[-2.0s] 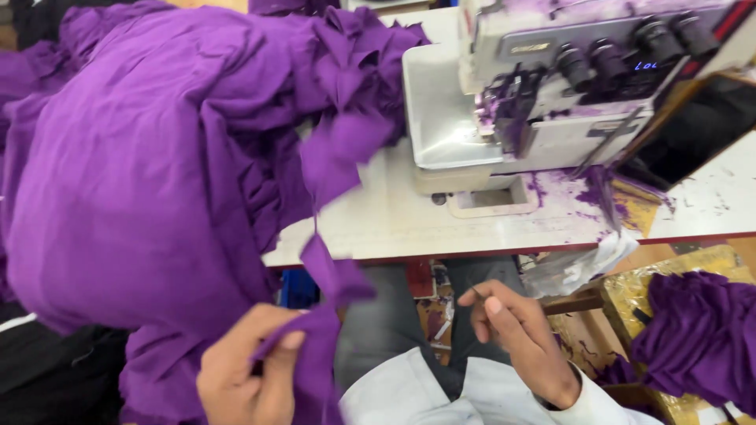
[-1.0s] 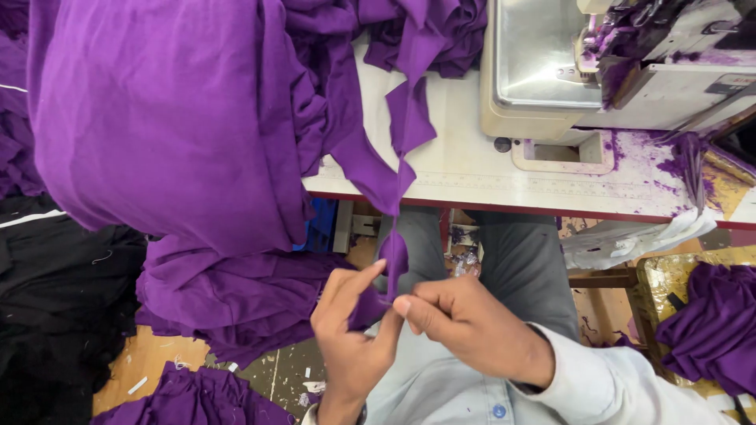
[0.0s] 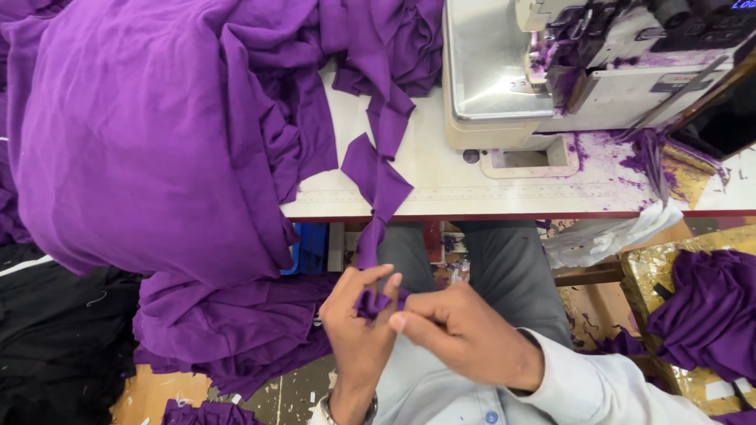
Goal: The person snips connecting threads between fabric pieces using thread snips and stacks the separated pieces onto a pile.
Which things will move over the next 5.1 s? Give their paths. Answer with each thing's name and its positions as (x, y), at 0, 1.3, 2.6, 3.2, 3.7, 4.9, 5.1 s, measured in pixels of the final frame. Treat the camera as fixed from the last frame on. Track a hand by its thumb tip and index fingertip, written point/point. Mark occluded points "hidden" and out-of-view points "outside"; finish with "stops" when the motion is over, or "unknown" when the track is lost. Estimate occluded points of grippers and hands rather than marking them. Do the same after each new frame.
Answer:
thread snips: hidden (481, 249) (376, 321) (399, 273) hidden (422, 255) (421, 249)
chain of purple fabric pieces: (380, 171) (387, 175) (396, 179) (399, 162) (414, 183) (407, 180) (406, 176)
bunch of purple fabric pieces: (376, 305) (411, 282) (358, 336) (378, 319) (392, 319) (399, 304) (405, 282)
left hand: (398, 284)/(380, 265) (442, 264)/(424, 248) (383, 322)/(369, 298) (388, 314)/(378, 302) (399, 308)/(394, 298) (406, 316)/(410, 285) (413, 275)/(408, 235)
right hand: (404, 319)/(427, 341) (455, 249)/(469, 232) (393, 318)/(407, 357) (407, 273)/(422, 309) (435, 285)/(449, 317) (434, 251)/(444, 286) (431, 249)/(448, 283)

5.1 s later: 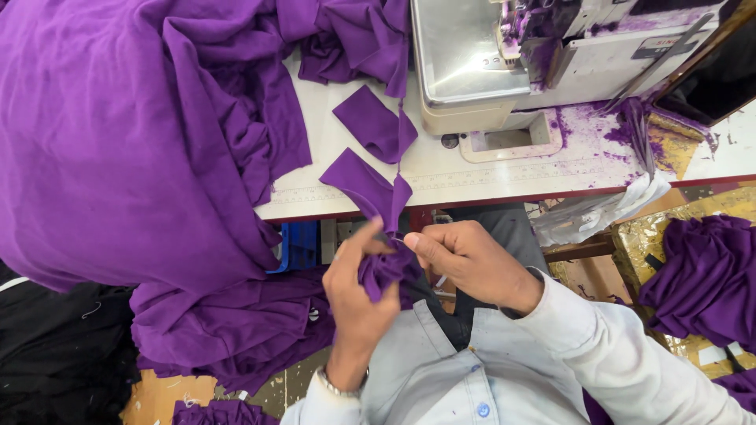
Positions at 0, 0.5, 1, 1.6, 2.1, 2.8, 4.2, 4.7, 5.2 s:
thread snips: (402, 241) (432, 222) (445, 240) (393, 285) (383, 339) (420, 290) hidden hidden (439, 215)
chain of purple fabric pieces: (380, 165) (379, 149) (340, 152) (378, 185) (372, 194) (387, 192) (394, 124) (408, 100) (386, 137)
bunch of purple fabric pieces: (385, 276) (390, 245) (271, 336) (341, 350) (341, 347) (352, 346) (396, 266) (423, 225) (398, 290)
left hand: (393, 268)/(386, 228) (391, 237)/(391, 214) (288, 344)/(277, 324) (353, 337)/(345, 319) (353, 351)/(348, 317) (362, 353)/(359, 320) (408, 251)/(395, 210) (416, 200)/(409, 188) (394, 267)/(380, 254)
right hand: (411, 241)/(430, 274) (439, 219)/(446, 255) (453, 238)/(455, 273) (402, 280)/(407, 317) (392, 325)/(402, 370) (423, 282)/(427, 322) (414, 223)/(436, 254) (459, 178)/(462, 213) (410, 222)/(409, 213)

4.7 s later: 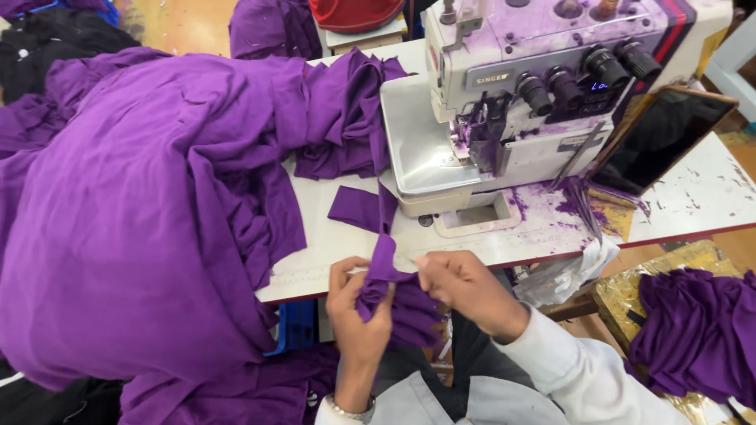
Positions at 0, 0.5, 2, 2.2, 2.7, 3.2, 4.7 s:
thread snips: hidden (409, 296) (359, 419) (362, 408) (372, 381) (378, 353) (389, 334)
chain of purple fabric pieces: (372, 203) (359, 231) (375, 246) (378, 243) (357, 236) (342, 237) (342, 237)
bunch of purple fabric pieces: (396, 307) (379, 373) outside (359, 423) (358, 414) stops
left hand: (387, 284)/(380, 275) (374, 350)/(360, 339) (370, 408)/(360, 376) (364, 393)/(354, 379) (378, 389)/(367, 347) (370, 407)/(363, 382) (374, 395)/(362, 376)
right hand: (422, 262)/(429, 292) (384, 306)/(383, 297) (371, 411)/outside (387, 359)/(405, 389) (381, 379)/(405, 395) (387, 346)/(398, 383) (396, 339)/(410, 368)

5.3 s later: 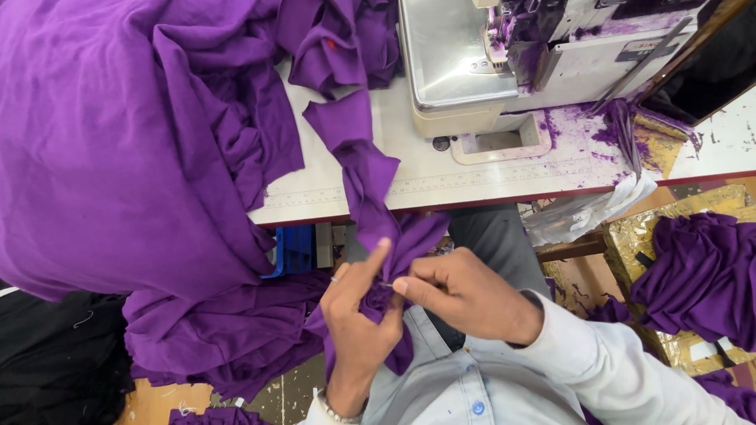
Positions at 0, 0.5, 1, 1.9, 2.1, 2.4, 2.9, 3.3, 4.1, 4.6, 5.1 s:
thread snips: (389, 286) (392, 257) (421, 273) (507, 321) (535, 311) (644, 299) outside outside outside (710, 285) (550, 275)
chain of purple fabric pieces: (359, 153) (350, 150) (354, 145) (345, 153) (345, 153) (345, 153) (345, 153) (345, 153) (345, 153) (345, 153) (355, 134)
bunch of purple fabric pieces: (376, 319) (379, 332) (379, 322) (442, 362) (458, 307) (705, 335) outside outside outside (712, 291) (712, 291)
left hand: (396, 289)/(386, 245) (381, 317)/(377, 284) (386, 300)/(382, 272) (392, 356)/(412, 343) (420, 293)/(437, 271) (700, 317)/(713, 290) outside/(727, 201) (705, 266)/(683, 223) (703, 279)/(685, 241) (480, 255)/(477, 252) (400, 199)/(397, 198)
right hand: (402, 286)/(427, 300) (402, 254)/(415, 289) (412, 267)/(432, 293) outside/(449, 272) (496, 387)/(527, 259) (652, 344)/outside (743, 274)/outside outside outside outside (512, 257)/(538, 227)

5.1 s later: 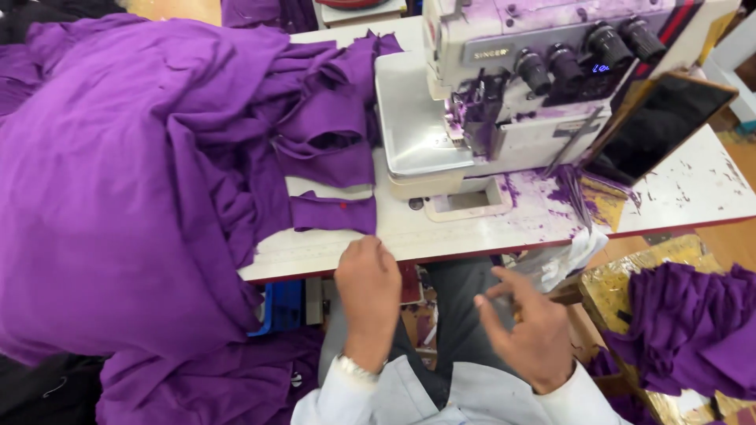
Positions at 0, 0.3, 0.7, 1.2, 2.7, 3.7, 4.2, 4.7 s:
thread snips: (516, 312) (478, 305) (427, 319) (413, 311) (337, 346) (355, 340) hidden hidden
chain of purple fabric pieces: (335, 195) (327, 208) (338, 215) (335, 210) (327, 219) (341, 223) stops
bunch of purple fabric pieces: hidden hidden (350, 337) (298, 375) (306, 389) (318, 392) (337, 379) (343, 384)
left hand: (379, 252)/(376, 251) (310, 291)/(315, 271) (330, 310)/(323, 292) (281, 350)/(281, 341) (302, 375)/(300, 369) (328, 368)/(320, 365) (352, 359)/(340, 346) (345, 380)/(337, 344)
right hand: (482, 298)/(500, 269) (436, 308)/(437, 287) (400, 329)/(396, 315) (405, 321)/(389, 316) (344, 338)/(356, 378) (356, 329)/(367, 371) (367, 359)/(394, 388) (364, 348)/(391, 376)

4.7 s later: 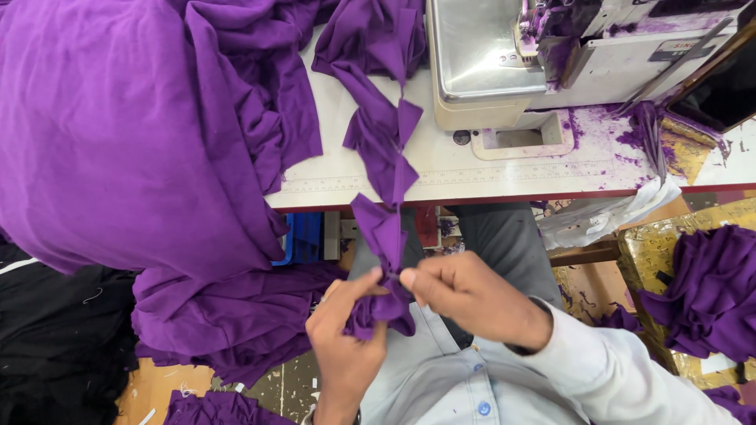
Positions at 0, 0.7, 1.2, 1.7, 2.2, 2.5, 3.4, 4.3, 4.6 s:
thread snips: hidden (396, 262) (410, 248) (413, 252) (416, 257) (398, 261) hidden (402, 267) (394, 268)
left hand: (382, 308)/(378, 272) (386, 308)/(382, 281) (384, 290)/(374, 273) (391, 291)/(388, 255) (381, 314)/(382, 289) (385, 305)/(381, 277) (382, 301)/(379, 267) (374, 334)/(375, 293) (371, 337)/(370, 300)
right hand: (406, 280)/(430, 310) (405, 257)/(416, 295) (418, 251)/(431, 287) (405, 282)/(429, 306) (418, 243)/(427, 281) (408, 261)/(426, 293) (403, 274)/(428, 302) (404, 255)/(410, 293) (402, 263)/(411, 301)

